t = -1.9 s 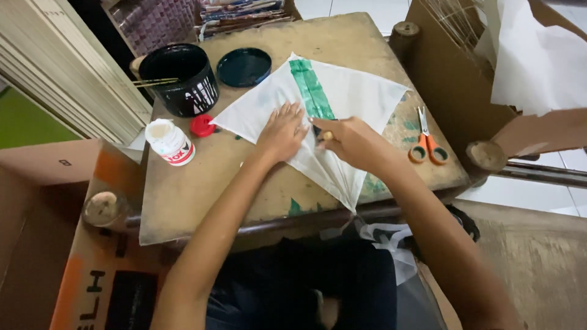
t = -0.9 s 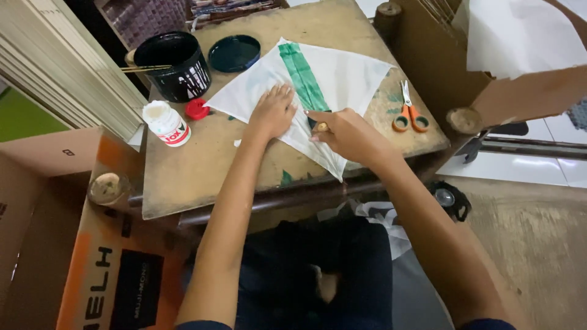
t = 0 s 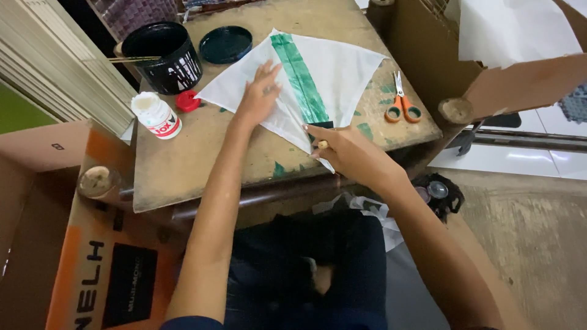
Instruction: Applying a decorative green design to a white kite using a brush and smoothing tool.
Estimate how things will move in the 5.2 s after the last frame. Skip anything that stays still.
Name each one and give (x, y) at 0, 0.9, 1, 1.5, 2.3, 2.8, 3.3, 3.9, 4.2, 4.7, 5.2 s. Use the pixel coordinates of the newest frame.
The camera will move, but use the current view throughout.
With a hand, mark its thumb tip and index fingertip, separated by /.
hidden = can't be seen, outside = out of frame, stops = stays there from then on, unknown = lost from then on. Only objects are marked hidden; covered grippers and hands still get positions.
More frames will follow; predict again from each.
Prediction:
white kite with green stripe: (299, 86) (299, 86) (299, 86) (299, 86) (299, 86) (299, 86) (299, 86) (299, 86) (299, 86) (313, 91) (311, 60)
yellow-handled paintbrush: (321, 136) (329, 161) (331, 169) (358, 191) (276, 22) (244, 19) (254, 25) (267, 39) stops
left hand: (280, 86)/(280, 65) (300, 125)/(304, 109) (300, 126)/(303, 110) (302, 123)/(305, 106) (216, 30)/(218, 29) (211, 24)/(211, 19) (218, 30)/(214, 24) (235, 47)/(235, 43) (239, 65)/(235, 54) (240, 64)/(243, 68) (223, 34)/(230, 40)
right hand: (319, 153)/(307, 126) (329, 188)/(312, 158) (331, 197)/(313, 167) (356, 218)/(350, 184) (265, 5)/outside (233, 12)/outside (252, 17)/outside (261, 20)/outside (277, 47)/(289, 10) (287, 97)/(278, 66) (270, 95)/(255, 60)

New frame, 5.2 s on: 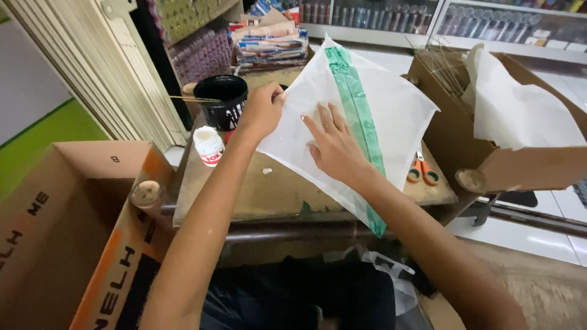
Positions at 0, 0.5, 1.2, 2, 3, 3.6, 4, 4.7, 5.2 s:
white kite with green stripe: (349, 124) (343, 89) (308, 24) outside outside (38, 216) (72, 255) hidden hidden
left hand: (282, 96)/(285, 100) (264, 50)/(258, 68) (239, 57)/(242, 61) (258, 51)/(257, 59) outside (10, 229)/(21, 224) (15, 241)/(23, 245) (127, 126)/(129, 132) (342, 82)/(333, 89)
right hand: (310, 147)/(303, 118) (299, 119)/(294, 79) (271, 89)/(305, 30) (285, 58)/(340, 2) outside/(10, 86) (24, 216)/(38, 161) (59, 214)/(58, 174) (180, 132)/(176, 84) (372, 102)/(398, 60)

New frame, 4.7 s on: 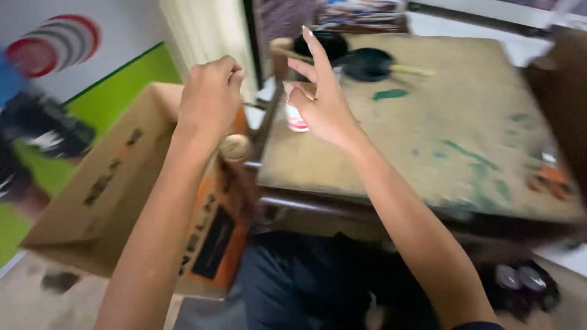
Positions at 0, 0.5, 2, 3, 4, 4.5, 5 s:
plain white kite paper sheet: outside outside outside (586, 27) (456, 122) (453, 136) (453, 147)
left hand: (236, 74)/(236, 81) (507, 50)/(485, 59) outside (470, 34)/outside (362, 95)/(351, 103) (411, 122)/(395, 114) (386, 139)/(378, 122)
right hand: (294, 88)/(304, 31) (555, 82)/outside outside (527, 78)/(581, 28) (428, 134)/(441, 95) (433, 174)/(452, 132) (458, 165)/(465, 124)

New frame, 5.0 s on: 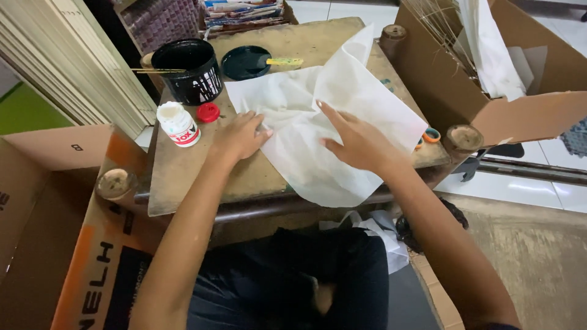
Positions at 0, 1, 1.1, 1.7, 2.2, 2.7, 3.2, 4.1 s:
plain white kite paper sheet: (323, 124) (320, 128) (320, 127) (304, 134) (307, 138) (318, 132) (337, 133) (318, 136)
left hand: (269, 131)/(262, 116) (277, 124)/(260, 110) (274, 125)/(258, 111) (306, 108)/(296, 89) (282, 112)/(272, 94) (322, 88)/(312, 72) (316, 100)/(305, 82) (283, 116)/(267, 100)
right hand: (323, 141)/(320, 101) (380, 100)/(385, 61) (378, 97)/(387, 59) (366, 117)/(383, 80) (352, 93)/(373, 63) (375, 83)/(398, 47) (418, 74)/(425, 38) (331, 124)/(332, 96)

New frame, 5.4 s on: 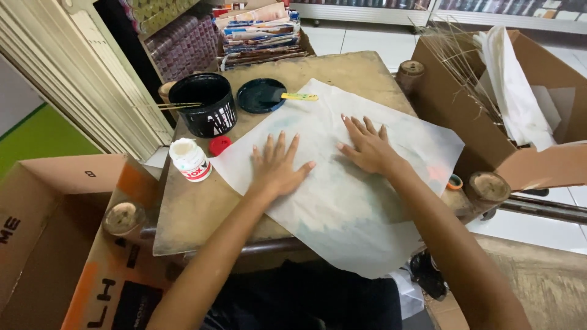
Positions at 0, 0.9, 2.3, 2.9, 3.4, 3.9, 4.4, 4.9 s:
yellow-handled paintbrush: (292, 96) (292, 96) (292, 96) (292, 96) (275, 77) (280, 81) stops
plain white kite paper sheet: (338, 174) (339, 168) (342, 170) (343, 161) (343, 161) (337, 167) (336, 164) (334, 160)
round dark green lid: (261, 95) (261, 95) (261, 95) (258, 80) stops
left hand: (313, 161)/(296, 136) (310, 155)/(292, 133) (286, 129)/(277, 114) (275, 113)/(263, 102) (269, 106)/(264, 95) (284, 140)/(274, 125) (290, 136)/(276, 122) (288, 129)/(276, 116)
right hand: (337, 144)/(342, 116) (333, 157)/(336, 131) (307, 130)/(300, 102) (280, 106)/(270, 85) (289, 94)/(279, 69) (331, 150)/(333, 123) (325, 139)/(329, 114) (324, 132)/(327, 111)

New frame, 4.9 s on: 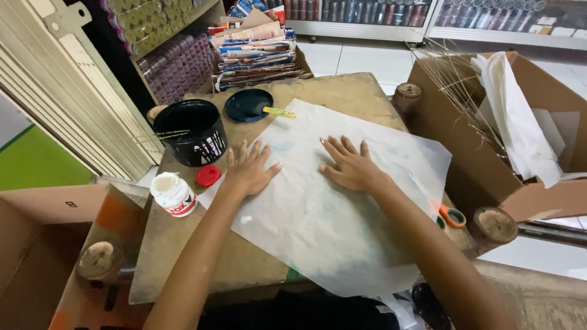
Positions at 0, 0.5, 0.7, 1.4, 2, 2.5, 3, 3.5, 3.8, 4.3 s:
plain white kite paper sheet: (330, 194) (328, 194) (328, 189) (326, 183) (330, 183) (330, 183) (330, 183) (329, 185) (329, 183) (332, 179)
left hand: (280, 163)/(268, 147) (285, 163)/(270, 143) (299, 174)/(285, 154) (294, 164)/(281, 145) (304, 174)/(289, 155) (295, 173)/(282, 155) (299, 170)/(287, 151) (295, 166)/(284, 146) (296, 176)/(281, 156) (297, 170)/(281, 149)
right hand: (318, 166)/(322, 142) (324, 166)/(329, 139) (332, 172)/(336, 143) (329, 163)/(332, 136) (346, 176)/(349, 148) (349, 176)/(356, 149) (351, 182)/(356, 153) (345, 179)/(350, 149) (344, 185)/(347, 156) (369, 177)/(371, 146)

